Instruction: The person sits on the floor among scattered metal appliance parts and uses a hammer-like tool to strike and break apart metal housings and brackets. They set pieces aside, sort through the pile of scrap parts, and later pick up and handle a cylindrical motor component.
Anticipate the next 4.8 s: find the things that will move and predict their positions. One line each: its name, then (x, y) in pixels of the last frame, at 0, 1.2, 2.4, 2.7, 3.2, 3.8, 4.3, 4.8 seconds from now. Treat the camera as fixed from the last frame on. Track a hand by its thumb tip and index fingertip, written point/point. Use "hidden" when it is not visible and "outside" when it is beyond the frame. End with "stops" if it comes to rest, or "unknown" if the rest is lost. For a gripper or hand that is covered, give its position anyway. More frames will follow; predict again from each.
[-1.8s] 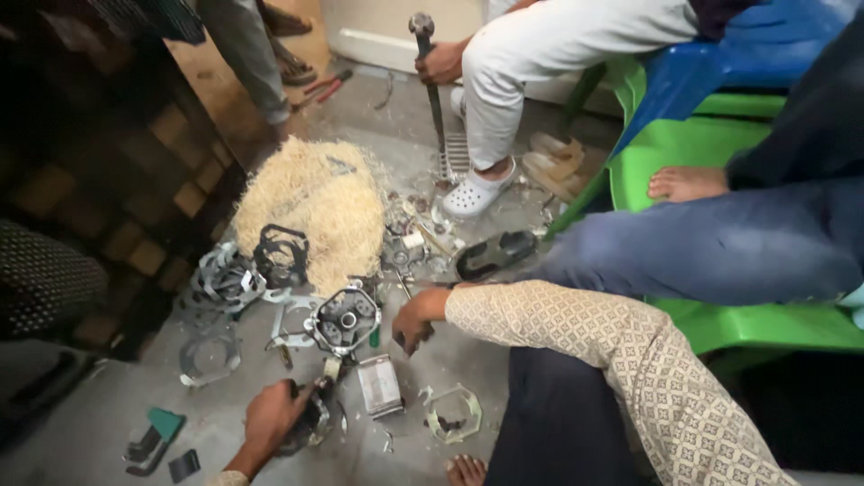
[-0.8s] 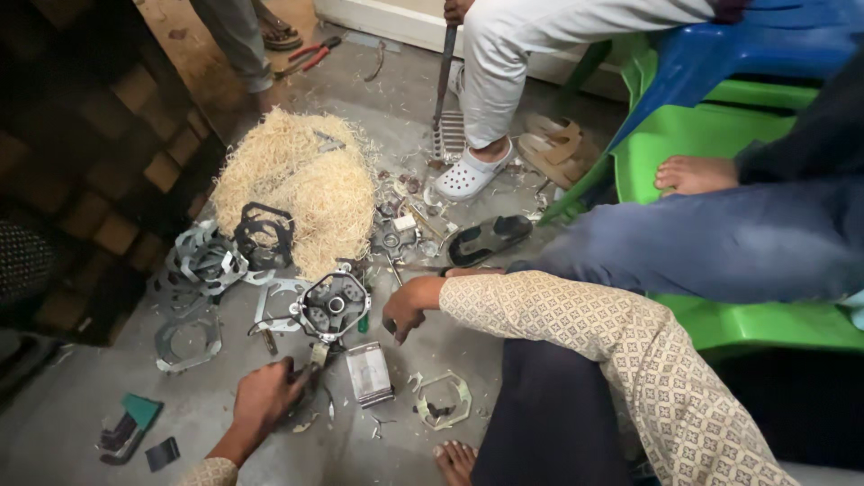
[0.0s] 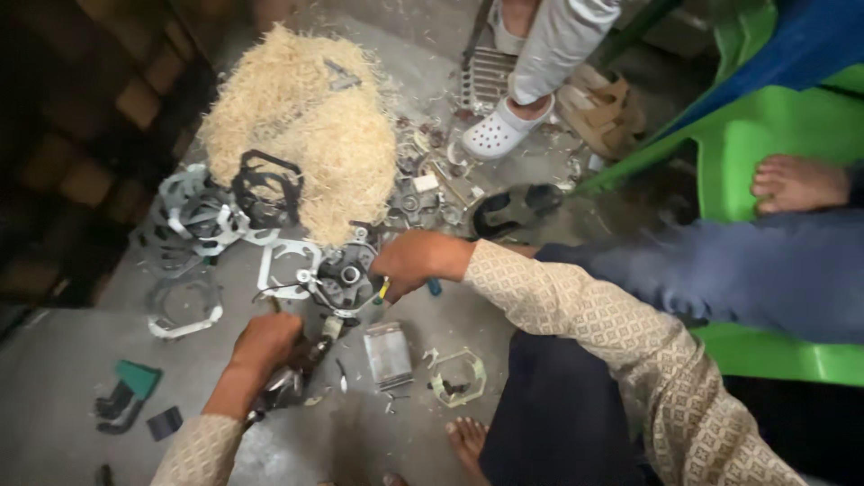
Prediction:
metal torch tube with yellow knob: (374, 290) (286, 221) (246, 236) (252, 231) (236, 258) (271, 234) (257, 275) (261, 299)
thin octagonal metal lamination frame: (290, 358) (230, 256) (230, 246) (235, 242) (221, 264) (246, 257) (225, 277) (240, 286)
left hand: (304, 341)/(291, 336) (168, 265)/(208, 257) (199, 229)/(206, 218) (210, 226)/(222, 216) (216, 231)/(202, 214) (241, 241)/(250, 251) (265, 288)/(265, 283) (272, 295)/(273, 295)
right hand: (389, 304)/(388, 284) (329, 204)/(304, 212) (266, 257)/(253, 250) (263, 249)/(250, 243) (258, 286)/(239, 271) (275, 238)/(270, 215) (274, 295)/(261, 272) (295, 325)/(283, 329)

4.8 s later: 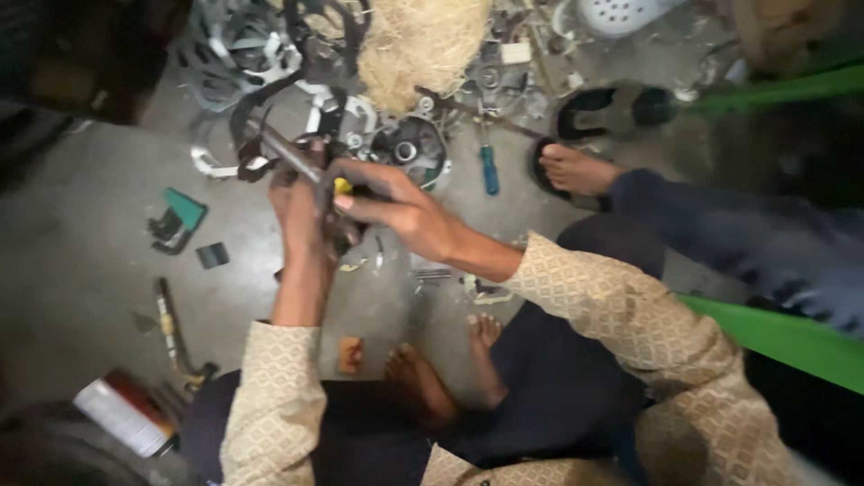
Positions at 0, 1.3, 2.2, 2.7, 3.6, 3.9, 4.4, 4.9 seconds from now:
metal torch tube with yellow knob: (305, 163) (328, 167) (370, 299) (379, 315) (372, 325) stops
thin octagonal metal lamination frame: (281, 132) (238, 152) (212, 235) (237, 222) (229, 212) (231, 220) (244, 241) (255, 244)
left hand: (315, 154)/(316, 153) (242, 184)/(232, 181) (173, 291)/(196, 323) (187, 278)/(210, 300) (171, 242)/(201, 263) (163, 231)/(205, 256) (179, 248)/(218, 268) (190, 239)/(219, 264)
right hand: (340, 205)/(326, 203) (338, 219)/(351, 183) (378, 342)/(380, 314) (386, 359)/(391, 332) (387, 371)/(396, 341) stops

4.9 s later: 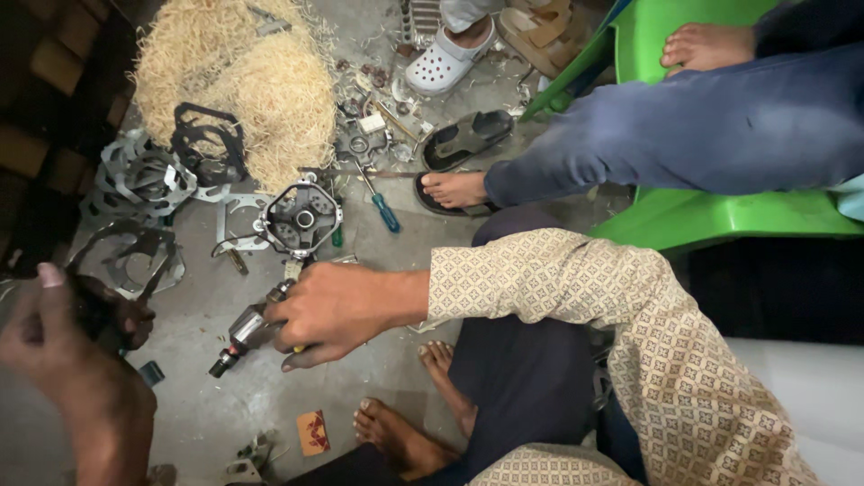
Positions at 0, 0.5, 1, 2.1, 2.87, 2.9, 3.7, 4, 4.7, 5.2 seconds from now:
metal torch tube with yellow knob: (267, 333) (210, 263) (214, 228) (204, 152) (211, 127) (201, 122) (225, 127) (230, 137) (245, 155) (252, 164)
thin octagonal metal lamination frame: (119, 274) (107, 270) (179, 221) (165, 148) (127, 121) (130, 151) (214, 146) (179, 140) (236, 127) (246, 130)
left hand: (49, 272)/(88, 299) outside/(80, 313) (102, 248)/(154, 227) outside outside outside outside/(19, 259) outside/(30, 260) outside/(33, 259) outside/(50, 252)
right hand: (293, 371)/(299, 344) (265, 332)/(260, 287) (270, 287)/(264, 255) (326, 206)/(293, 223) (344, 124)/(327, 190) (343, 122)/(330, 188) (339, 98)/(332, 166) (342, 103)/(337, 176) (361, 124)/(360, 196) (360, 131)/(351, 197)

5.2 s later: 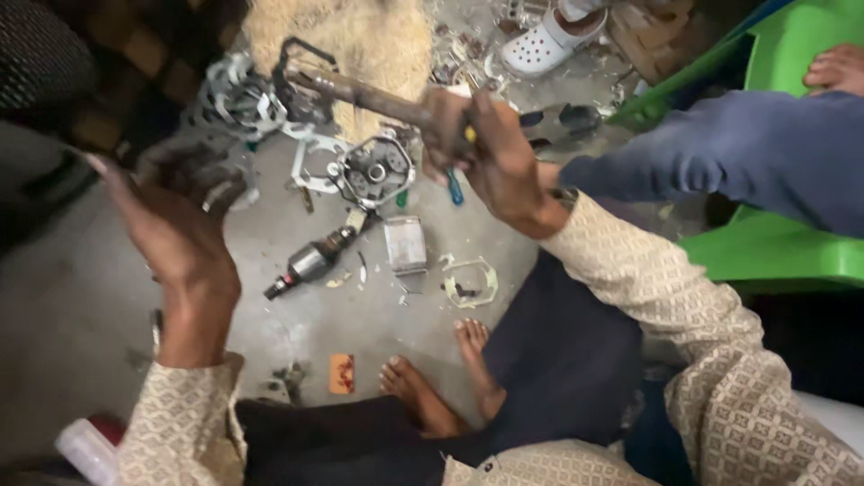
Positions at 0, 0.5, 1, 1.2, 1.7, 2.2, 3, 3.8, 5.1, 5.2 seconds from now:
metal torch tube with yellow knob: (382, 103) (391, 104) (385, 147) (374, 159) (361, 192) (343, 192) (339, 199) (341, 206) stops
thin octagonal metal lamination frame: (386, 68) (390, 73) (361, 126) (351, 172) (360, 224) (335, 217) (318, 225) stops
left hand: (85, 162)/(184, 151) (81, 164)/(184, 149) (96, 153)/(210, 150) (159, 163)/(261, 145) (365, 227)/(349, 164) (323, 201)/(322, 193) (301, 200)/(278, 172) (300, 189)/(278, 175) (306, 192)/(288, 186) (307, 192)/(286, 176)
right hand: (493, 88)/(461, 154) (500, 81)/(479, 150) (484, 102)/(466, 168) (463, 120)/(450, 172) (425, 144)/(410, 201) (407, 155)/(388, 195) (396, 169)/(386, 208) (401, 181)/(399, 221) (404, 188)/(400, 226) (405, 186)/(403, 224)

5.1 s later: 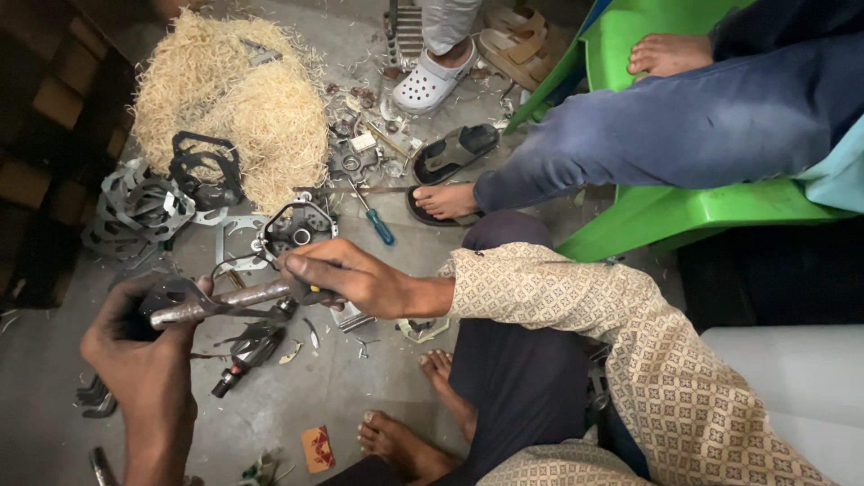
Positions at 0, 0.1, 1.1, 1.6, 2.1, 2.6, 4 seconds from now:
metal torch tube with yellow knob: (240, 298) (243, 296) (255, 265) (291, 236) (236, 242) (250, 276) (276, 265)
thin octagonal metal lamination frame: (216, 317) (216, 317) (216, 297) (228, 274) (238, 269) (260, 300) (267, 332)
left hand: (206, 289)/(185, 288) (206, 289)/(180, 279) (201, 281)/(175, 261) (223, 264)/(195, 245) (176, 271)/(178, 244) (198, 268)/(215, 283) (205, 276)/(220, 331)
right hand: (294, 262)/(305, 297) (295, 261)/(308, 295) (311, 243)/(312, 262) (353, 191)/(362, 240) (324, 238)/(326, 268) (337, 288)/(309, 267) (328, 203)/(343, 250)

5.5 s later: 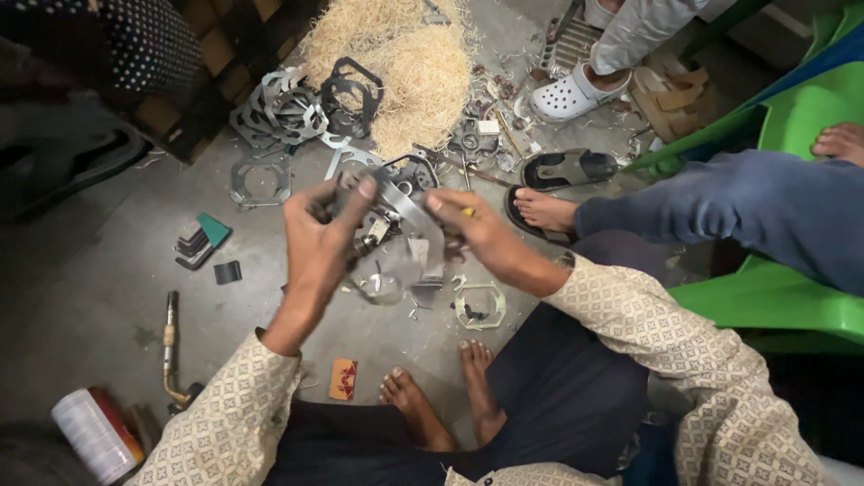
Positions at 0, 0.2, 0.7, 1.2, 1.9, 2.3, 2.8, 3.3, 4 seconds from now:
metal torch tube with yellow knob: (412, 205) (424, 221) (417, 234) (453, 169) (432, 138) (453, 63) (405, 137) (404, 177) (460, 116)
thin octagonal metal lamination frame: (394, 240) (396, 275) (393, 272) (355, 195) (463, 120) (513, 62) (442, 157) (392, 183) (447, 113)
left hand: (369, 188)/(369, 209) (370, 224)/(395, 221) (350, 186)/(363, 226) (297, 134)/(319, 177) (286, 145)/(336, 152) (241, 142)/(286, 155) (285, 141)/(352, 156) (325, 161)/(356, 169) (243, 140)/(289, 147)
right hand: (437, 205)/(417, 219) (442, 199)/(441, 237) (442, 224)/(443, 245) (471, 154)/(468, 179) (444, 148)/(441, 151) (482, 92)/(468, 105) (431, 149)/(427, 168) (429, 197)/(425, 174) (481, 146)/(476, 151)

